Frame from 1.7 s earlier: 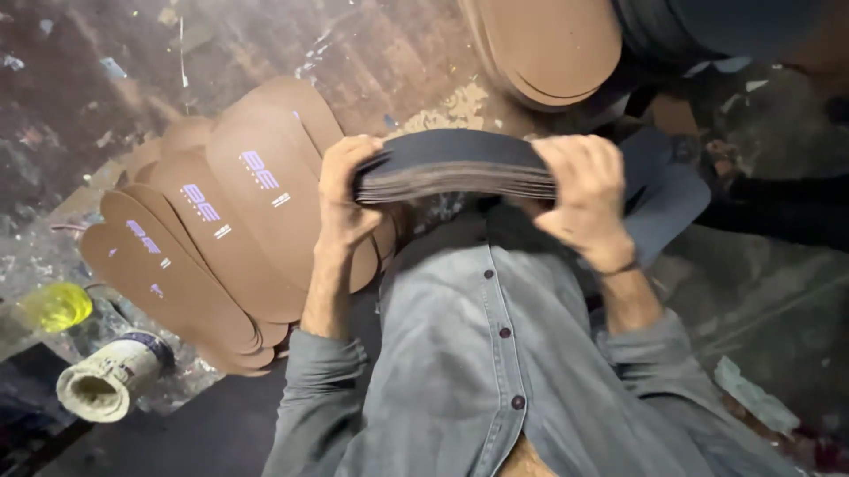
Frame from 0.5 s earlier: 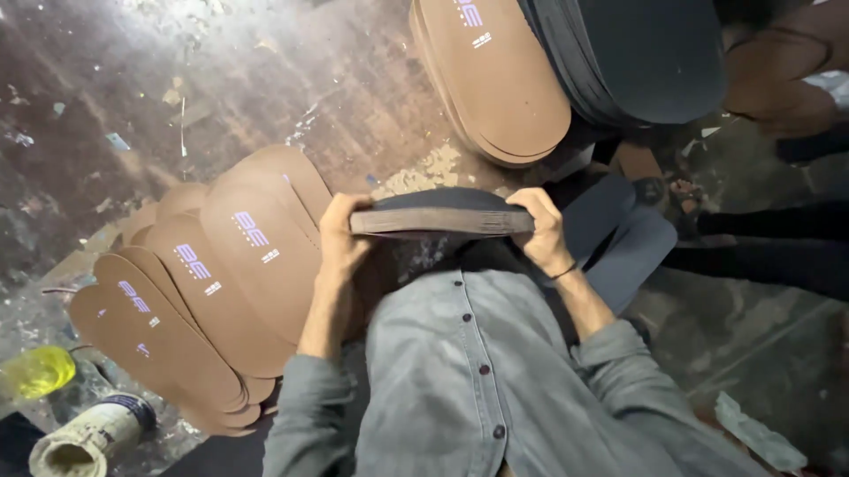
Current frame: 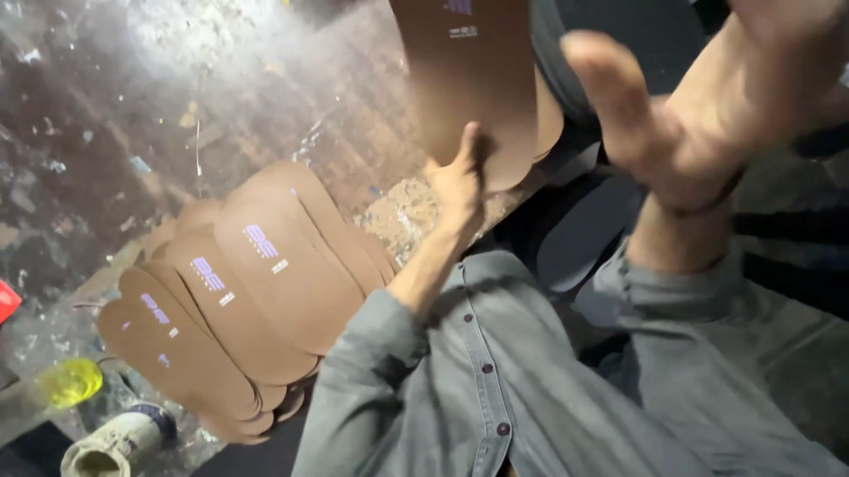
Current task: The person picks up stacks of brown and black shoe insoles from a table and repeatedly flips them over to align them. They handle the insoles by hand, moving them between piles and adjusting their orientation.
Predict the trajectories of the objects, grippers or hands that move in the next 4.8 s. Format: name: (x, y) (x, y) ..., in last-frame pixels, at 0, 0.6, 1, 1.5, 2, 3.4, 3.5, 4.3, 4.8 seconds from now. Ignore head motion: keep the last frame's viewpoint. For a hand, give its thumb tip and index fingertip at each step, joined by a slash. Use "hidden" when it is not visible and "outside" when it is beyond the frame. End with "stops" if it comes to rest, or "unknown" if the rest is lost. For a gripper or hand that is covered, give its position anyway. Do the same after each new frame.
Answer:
stack of brown insoles with black backs: (471, 73) (479, 59) (481, 55) (495, 60) (474, 77) stops
stack of brown insoles with black backs: (281, 262) (281, 262) (281, 262) (281, 262) (281, 262) (249, 284) (270, 262) (314, 261) (327, 294)
left hand: (479, 131)/(469, 126) (479, 107)/(443, 117) (465, 110)/(449, 117) (472, 65)/(418, 49) (347, 223)/(315, 203) (240, 349)/(202, 355) (242, 349)/(203, 354) (246, 346)/(201, 353) (271, 218)/(230, 195)

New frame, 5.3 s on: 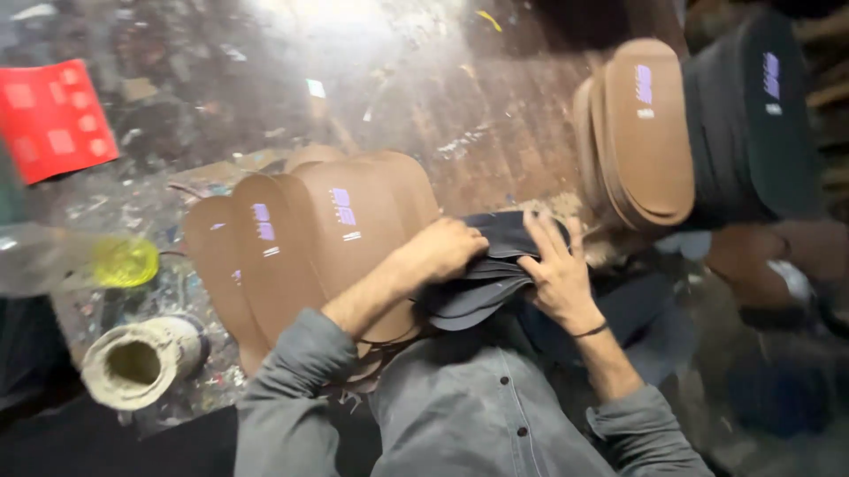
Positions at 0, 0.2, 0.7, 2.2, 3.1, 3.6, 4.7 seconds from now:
stack of brown insoles with black backs: (488, 265) (518, 282) (446, 238) (520, 223) (525, 232) (492, 265) (587, 369)
left hand: (473, 248)/(477, 243) (524, 312)/(491, 244) (496, 239)/(489, 194) (486, 250)/(529, 184) (467, 249)/(493, 210) (454, 287)/(466, 251) (570, 423)/(584, 393)
right hand: (531, 276)/(523, 253) (537, 277)/(524, 249) (538, 220)/(523, 187) (561, 262)/(560, 206) (584, 272)/(587, 250) (502, 327)/(568, 239) (478, 258)/(378, 303)

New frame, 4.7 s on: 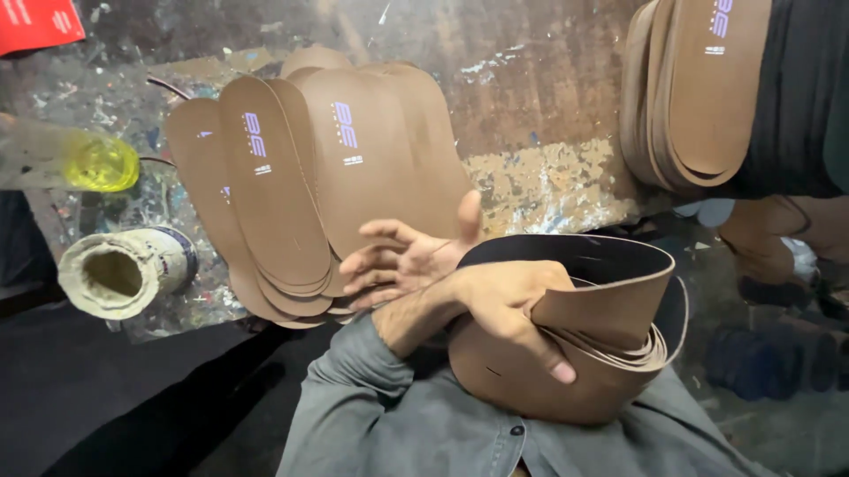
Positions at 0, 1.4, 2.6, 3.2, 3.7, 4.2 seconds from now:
stack of brown insoles with black backs: (584, 325) (543, 169) (528, 152) (563, 151) (567, 106) (578, 175)
left hand: (555, 377)/(574, 348) (487, 175)/(508, 139) (503, 158)/(525, 138) (504, 169)/(510, 104) (479, 113)/(520, 99) (505, 177)/(529, 152)
right hand: (483, 192)/(365, 228) (544, 248)/(594, 174) (594, 183)/(593, 152) (621, 221)/(666, 198) (624, 190)/(623, 151) (636, 205)/(633, 168)

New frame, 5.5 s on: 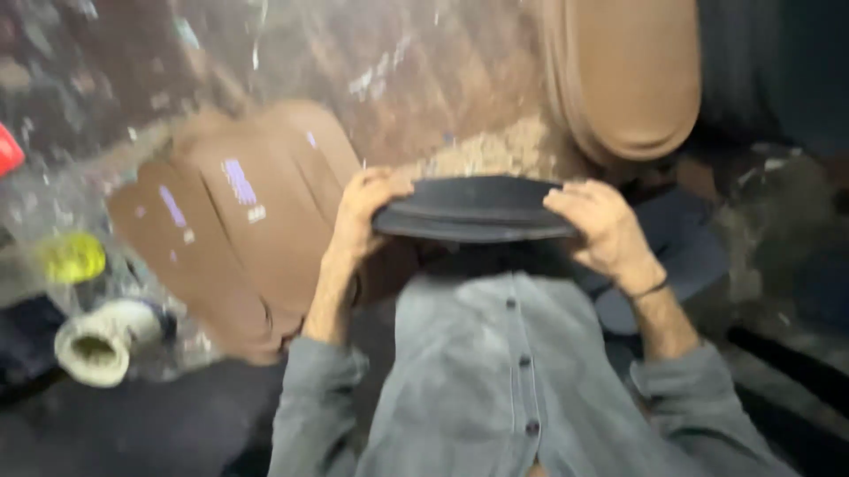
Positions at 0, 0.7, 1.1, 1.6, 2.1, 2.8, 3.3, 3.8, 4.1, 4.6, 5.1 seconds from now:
stack of brown insoles with black backs: (475, 209) (458, 233) (453, 230) (452, 227) (454, 227) (471, 213) (454, 230) (455, 229) (462, 233) (456, 231) (458, 222)
left hand: (399, 219)/(400, 185) (401, 226)/(391, 180) (402, 231)/(384, 175) (402, 227)/(390, 179) (405, 229)/(392, 180) (396, 232)/(400, 203) (393, 235)/(393, 205) (397, 229)/(383, 183) (397, 241)/(402, 212) (399, 237)/(399, 205) (402, 230)/(373, 170)
right hand: (563, 235)/(547, 195) (510, 223)/(486, 189) (481, 248)/(456, 202) (495, 214)/(493, 190) (489, 214)/(484, 208) (603, 153)/(615, 115) (491, 207)/(465, 175) (490, 230)/(463, 191) (577, 156)/(571, 114) (496, 230)/(488, 213) (477, 251)/(478, 224)

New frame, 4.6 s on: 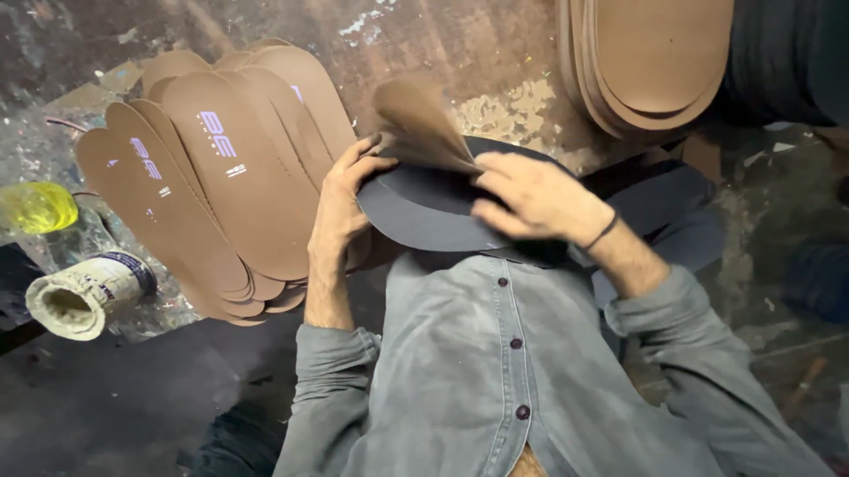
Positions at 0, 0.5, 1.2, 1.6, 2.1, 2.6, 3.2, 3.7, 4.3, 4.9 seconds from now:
stack of brown insoles with black backs: (454, 192) (456, 182) (471, 190) (456, 187) (492, 174) (482, 180) (485, 178) (477, 185) (476, 182) (483, 180)
left hand: (393, 196)/(394, 162) (396, 189)/(366, 121) (385, 202)/(397, 170) (400, 188)/(359, 108) (441, 174)/(454, 157) (414, 213)/(425, 158) (412, 185)/(400, 145) (398, 194)/(381, 154) (387, 187)/(404, 153) (421, 205)/(427, 158)
right hand: (497, 193)/(489, 174) (475, 215)/(477, 185) (698, 122)/(719, 97) (501, 210)/(482, 179) (537, 212)/(537, 163) (537, 208)/(526, 168) (553, 194)/(574, 149) (538, 203)/(562, 158) (557, 200)/(542, 157) (529, 225)/(525, 160)

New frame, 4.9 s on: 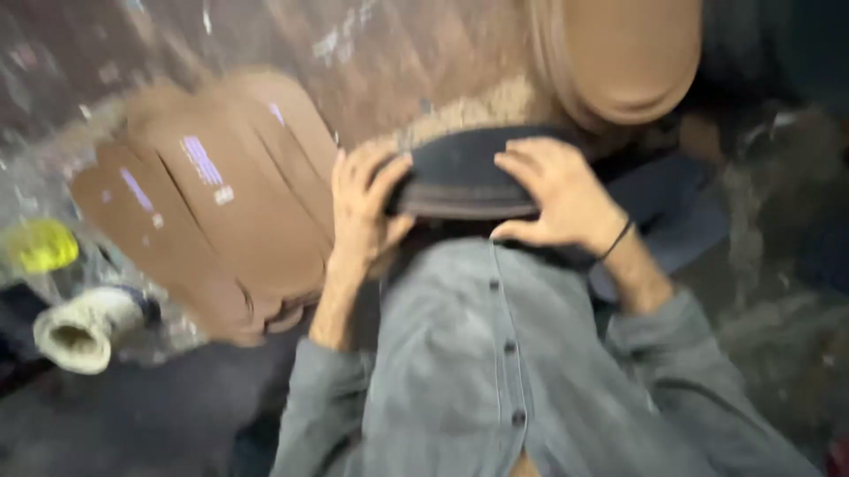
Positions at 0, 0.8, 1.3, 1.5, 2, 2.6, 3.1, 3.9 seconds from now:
stack of brown insoles with black backs: (464, 175) (456, 168) (430, 198) (447, 169) (429, 162) (459, 174) (458, 180) outside
left hand: (404, 204)/(404, 158) (412, 210)/(421, 197) (381, 238)/(382, 223) (398, 219)/(403, 200) (414, 213)/(428, 187) (396, 203)/(401, 159) (386, 181)/(374, 151) (639, 60)/(593, 64)
right hand: (514, 216)/(505, 151) (502, 166)/(478, 113) (553, 93)/(522, 55) (517, 137)/(492, 106) (495, 180)/(471, 149) (530, 190)/(518, 156) (528, 185)/(547, 157) outside

